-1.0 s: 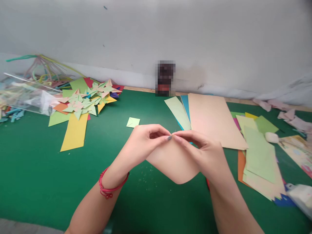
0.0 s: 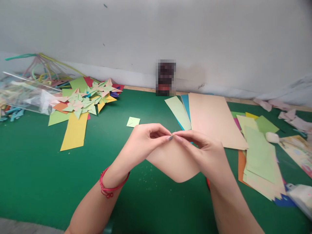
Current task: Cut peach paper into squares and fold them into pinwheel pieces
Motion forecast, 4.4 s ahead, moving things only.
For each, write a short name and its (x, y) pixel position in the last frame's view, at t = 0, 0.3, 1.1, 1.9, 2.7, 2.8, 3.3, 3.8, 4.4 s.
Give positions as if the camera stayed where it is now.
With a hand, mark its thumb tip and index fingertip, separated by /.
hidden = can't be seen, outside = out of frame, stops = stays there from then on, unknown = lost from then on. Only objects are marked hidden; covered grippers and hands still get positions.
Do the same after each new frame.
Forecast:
folded peach paper piece: (175, 159) (175, 159) (175, 157) (177, 153) (179, 157) (180, 158) (181, 158) (182, 157) (179, 155)
left hand: (170, 136)/(173, 139) (170, 136)/(173, 139) (170, 136)/(173, 140) (171, 135)/(172, 141) (172, 136)/(170, 143) (174, 136)/(168, 144) (173, 140)/(163, 146) (174, 142)/(160, 148) (175, 135)/(175, 140)
right hand: (179, 137)/(173, 137) (180, 137)/(174, 137) (180, 136)/(174, 137) (183, 132)/(178, 133) (184, 131)/(181, 131) (185, 130)/(182, 131) (186, 129)/(183, 130) (186, 129)/(183, 130) (184, 131)/(180, 132)

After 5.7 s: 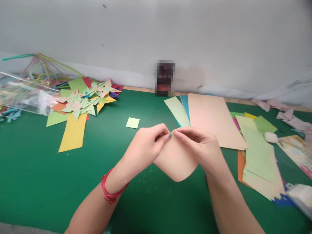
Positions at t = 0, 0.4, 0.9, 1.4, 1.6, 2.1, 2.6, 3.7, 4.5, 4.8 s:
folded peach paper piece: (176, 157) (176, 157) (176, 158) (176, 155) (177, 151) (177, 149) (175, 152) (176, 151) (176, 148) (177, 147)
left hand: (168, 135)/(170, 141) (167, 136)/(168, 142) (168, 137)/(169, 143) (167, 137)/(165, 144) (163, 136)/(161, 145) (163, 136)/(162, 144) (169, 131)/(166, 139) (172, 136)/(170, 140) (167, 136)/(160, 143) (168, 136)/(159, 144)
right hand: (177, 133)/(175, 135) (177, 133)/(174, 135) (177, 134)/(174, 136) (181, 129)/(180, 132) (181, 126)/(180, 130) (181, 126)/(179, 129) (179, 127)/(177, 131) (179, 127)/(178, 131) (182, 125)/(182, 128) (182, 124)/(181, 127)

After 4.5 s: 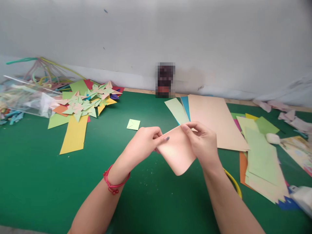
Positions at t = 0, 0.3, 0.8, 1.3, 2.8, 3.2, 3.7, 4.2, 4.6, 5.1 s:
folded peach paper piece: (177, 150) (178, 149) (177, 150) (168, 151) (167, 144) (168, 143) (170, 145) (169, 148) (170, 146) (171, 146)
left hand: (168, 138)/(161, 145) (169, 138)/(160, 146) (168, 144)/(156, 149) (163, 141)/(159, 145) (160, 133)/(157, 138) (161, 133)/(158, 138) (162, 136)/(163, 138) (163, 137)/(162, 140) stops
right hand: (183, 126)/(183, 130) (183, 125)/(182, 129) (180, 127)/(180, 131) (170, 132)/(169, 135) (174, 129)/(173, 131) (174, 127)/(173, 129) (174, 129)/(173, 131) (172, 131)/(172, 134) (175, 130)/(175, 131) (179, 131)/(178, 132)

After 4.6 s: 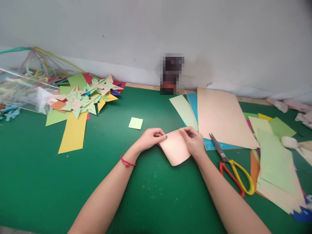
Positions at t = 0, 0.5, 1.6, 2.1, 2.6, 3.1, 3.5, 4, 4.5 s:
folded peach paper piece: (175, 148) (177, 147) (178, 145) (177, 145) (177, 147) (173, 154) stops
left hand: (168, 137)/(166, 140) (169, 139)/(167, 142) (168, 135)/(170, 135) (167, 132)/(168, 138) (168, 134)/(171, 137) (169, 135)/(163, 144) (169, 137)/(167, 143) (169, 137)/(171, 143) (169, 138)/(171, 142)
right hand: (180, 130)/(180, 131) (185, 131)/(184, 133) (187, 131)/(187, 133) (188, 131)/(187, 133) (186, 132)/(185, 133) (178, 136)/(179, 138) stops

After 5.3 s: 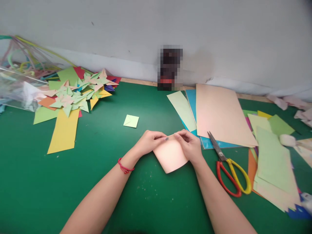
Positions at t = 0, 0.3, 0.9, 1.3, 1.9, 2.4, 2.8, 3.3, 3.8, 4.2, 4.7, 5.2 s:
folded peach paper piece: (171, 153) (173, 151) (174, 147) (174, 147) (172, 154) (169, 158) (168, 158) (173, 152) (174, 150) (175, 146) (175, 143) (175, 143)
left hand: (167, 138)/(169, 141) (166, 137)/(167, 141) (165, 137)/(166, 138) (166, 138)/(159, 142) (167, 141)/(166, 144) (168, 140)/(167, 145) (166, 139)/(164, 146) (168, 143)/(159, 146) (168, 143)/(156, 143) (168, 138)/(158, 141) (166, 135)/(159, 139) (168, 135)/(168, 140)
right hand: (176, 135)/(176, 137) (180, 133)/(180, 134) (183, 131)/(183, 132) (183, 131)/(183, 132) (177, 134)/(178, 136) (171, 138)/(171, 141) (171, 138)/(171, 141) (177, 135)/(178, 137) (180, 132)/(181, 134) (185, 130)/(184, 132) (187, 129)/(186, 130) (187, 129)/(186, 130)

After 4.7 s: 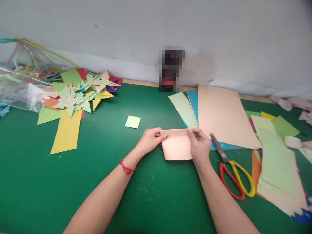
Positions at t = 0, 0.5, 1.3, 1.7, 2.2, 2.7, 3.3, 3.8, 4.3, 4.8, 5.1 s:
folded peach paper piece: (177, 144) (177, 144) (176, 146) (177, 143) (177, 141) (177, 148) (174, 156) stops
left hand: (168, 136)/(161, 140) (170, 136)/(170, 141) (172, 140)/(173, 137) (171, 139)/(172, 136) (171, 135)/(170, 137) (168, 133)/(170, 134) (169, 137)/(168, 144) (168, 137)/(164, 145) (169, 137)/(168, 145) stops
right hand: (189, 130)/(188, 131) (189, 130)/(188, 131) (187, 130)/(186, 132) (190, 130)/(189, 131) (191, 129)/(190, 130) (184, 131)/(184, 133) (176, 137)/(177, 139) stops

